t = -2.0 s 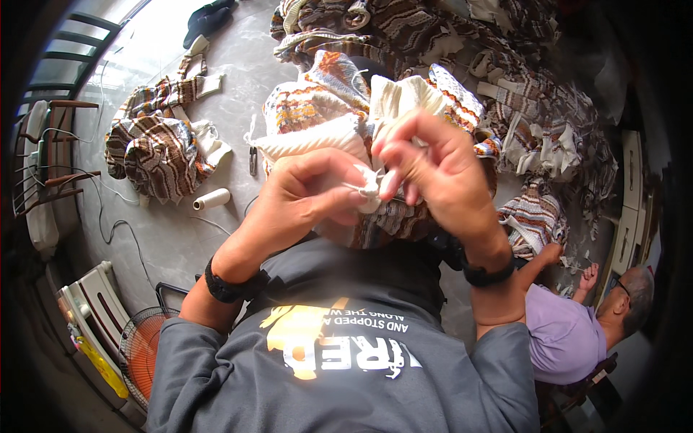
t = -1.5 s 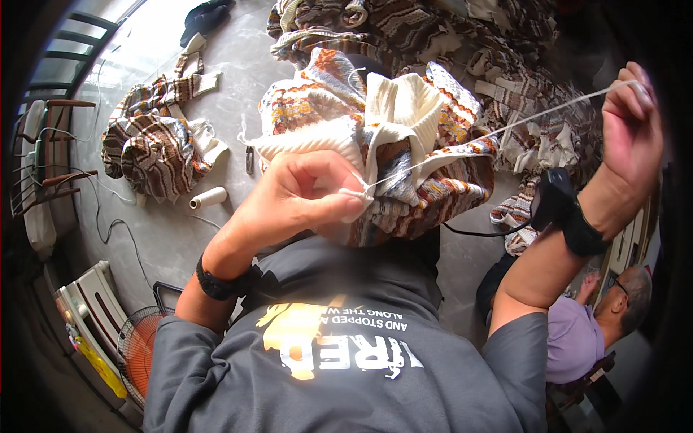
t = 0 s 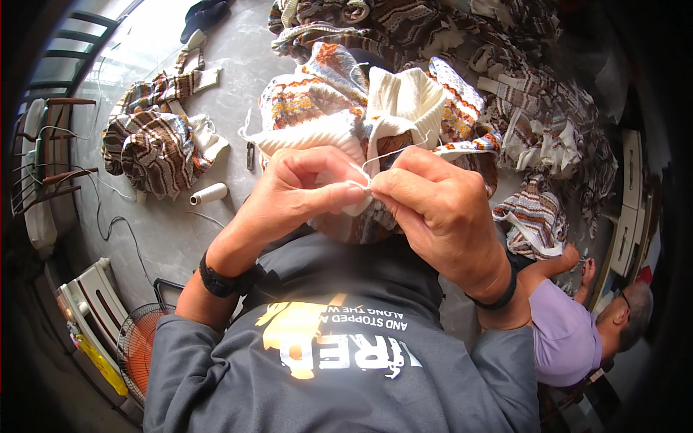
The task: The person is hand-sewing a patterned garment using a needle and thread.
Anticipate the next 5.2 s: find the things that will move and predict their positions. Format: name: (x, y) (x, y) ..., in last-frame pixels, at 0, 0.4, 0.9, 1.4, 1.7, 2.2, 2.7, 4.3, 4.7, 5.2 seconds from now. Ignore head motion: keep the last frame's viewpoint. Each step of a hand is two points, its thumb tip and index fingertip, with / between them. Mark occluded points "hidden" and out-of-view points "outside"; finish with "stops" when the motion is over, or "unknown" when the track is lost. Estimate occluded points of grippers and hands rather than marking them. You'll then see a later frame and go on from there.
sewing needle with white thread: (368, 187) (358, 186) (602, 383) (412, 182) (370, 180) (370, 179) (369, 181) hidden (367, 180) (350, 170)
right hand: (387, 190)/(385, 185) (367, 186)/(365, 179) unknown

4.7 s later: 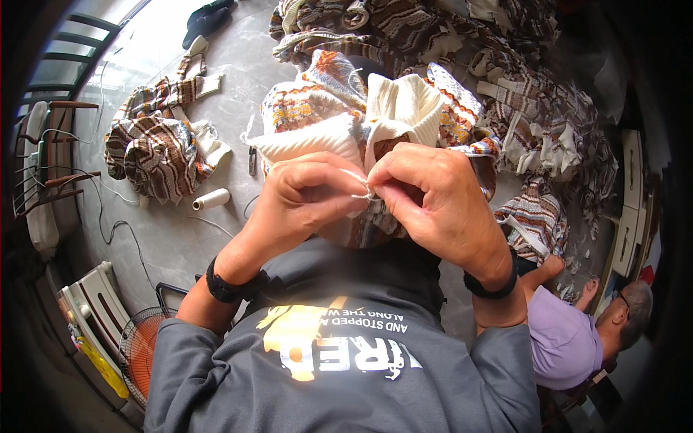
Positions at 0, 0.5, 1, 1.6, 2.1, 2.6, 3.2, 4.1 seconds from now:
sewing needle with white thread: (367, 185) (350, 176) (595, 35) (362, 188) (362, 189) (362, 193) (350, 186) (361, 185)
left hand: (356, 207)/(360, 195) (355, 207)/(359, 195) (351, 200)/(354, 191) (349, 195)/(354, 187) (351, 197)/(357, 189) (352, 201)/(354, 194) stops
right hand: (386, 184)/(380, 178) (360, 163)/(361, 163) unknown

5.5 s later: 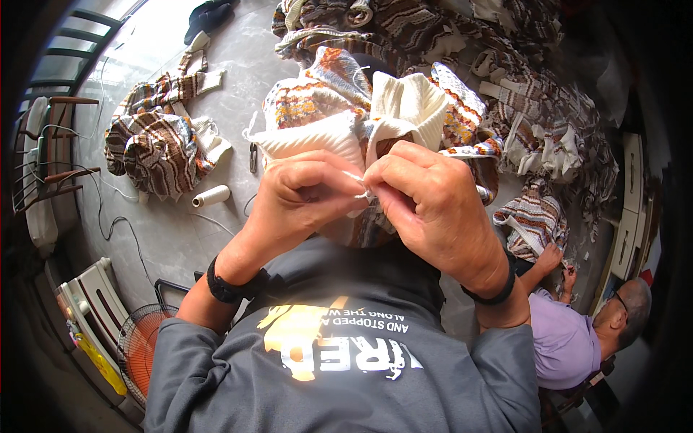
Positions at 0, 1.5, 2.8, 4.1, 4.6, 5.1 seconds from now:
patterned knit sweater with cream ribbing: (372, 132) (373, 125) (369, 119) (371, 129) stops
sewing needle with white thread: (364, 182) (351, 188) (354, 179) (362, 173) (356, 177) (354, 177)
left hand: (357, 205)/(356, 193) (357, 202)/(353, 193) (356, 193)/(353, 189) (344, 185)/(350, 177) stops
right hand: (384, 185)/(378, 177) (357, 191)/(362, 178) (365, 181)/(360, 175) (387, 170)/(379, 166) (379, 179)/(369, 171) (380, 181)/(365, 171)

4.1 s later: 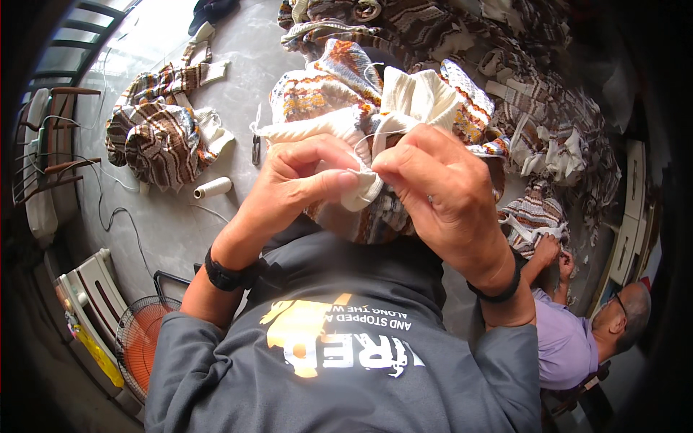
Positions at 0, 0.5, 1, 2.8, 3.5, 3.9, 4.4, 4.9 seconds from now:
sewing needle with white thread: (369, 170) (362, 173) (360, 174) (379, 173) (377, 184) (371, 172) stops
right hand: (394, 167)/(387, 163) (386, 176)/(376, 168) (387, 178)/(373, 168) (384, 162)/(386, 156) (407, 195)/(411, 187) (392, 175)/(385, 167) stops

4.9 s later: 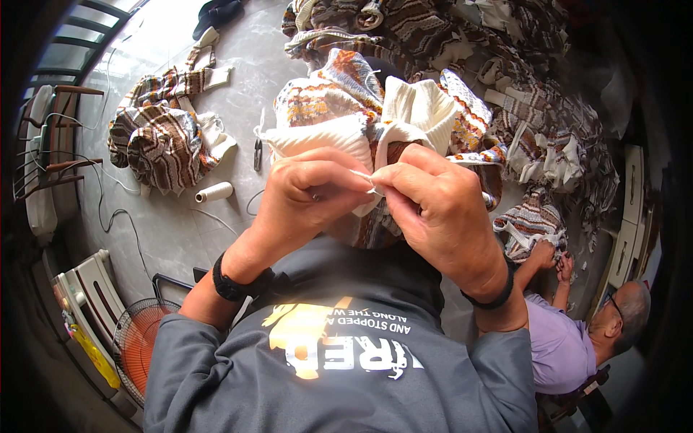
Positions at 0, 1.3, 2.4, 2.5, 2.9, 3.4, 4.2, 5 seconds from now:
sewing needle with white thread: (372, 180) (369, 178) (373, 181) (372, 182) (372, 185) (365, 176) (431, 65) (359, 172)
left hand: (361, 197)/(364, 188) (360, 197)/(365, 188) (358, 193)/(366, 186) (358, 193)/(366, 186) (357, 194)/(362, 187) (354, 193)/(363, 188) (350, 188)/(350, 182) (347, 179)/(351, 174)
right hand: (392, 186)/(384, 178) (386, 177)/(383, 173) (390, 181)/(382, 177) (389, 182)/(381, 178) (387, 185)/(378, 179) (381, 171)/(372, 169) (465, 41)/(453, 45) (381, 176)/(373, 167)

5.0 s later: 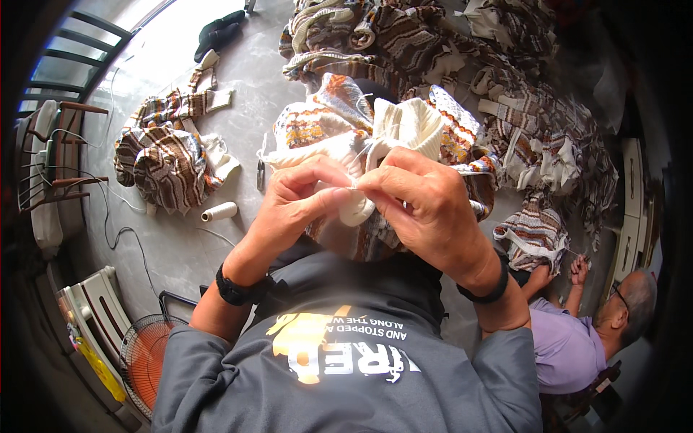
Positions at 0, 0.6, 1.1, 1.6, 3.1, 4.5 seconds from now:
left hand: (344, 195)/(348, 190) (346, 198)/(350, 192) (348, 200)/(352, 193) (350, 203)/(352, 195) (358, 201)/(354, 194) (351, 189)/(347, 164)
right hand: (374, 190)/(367, 182) (376, 192)/(368, 184) (377, 194)/(372, 188) (375, 195)/(375, 192) (381, 196)/(381, 195) (378, 190)/(377, 181)

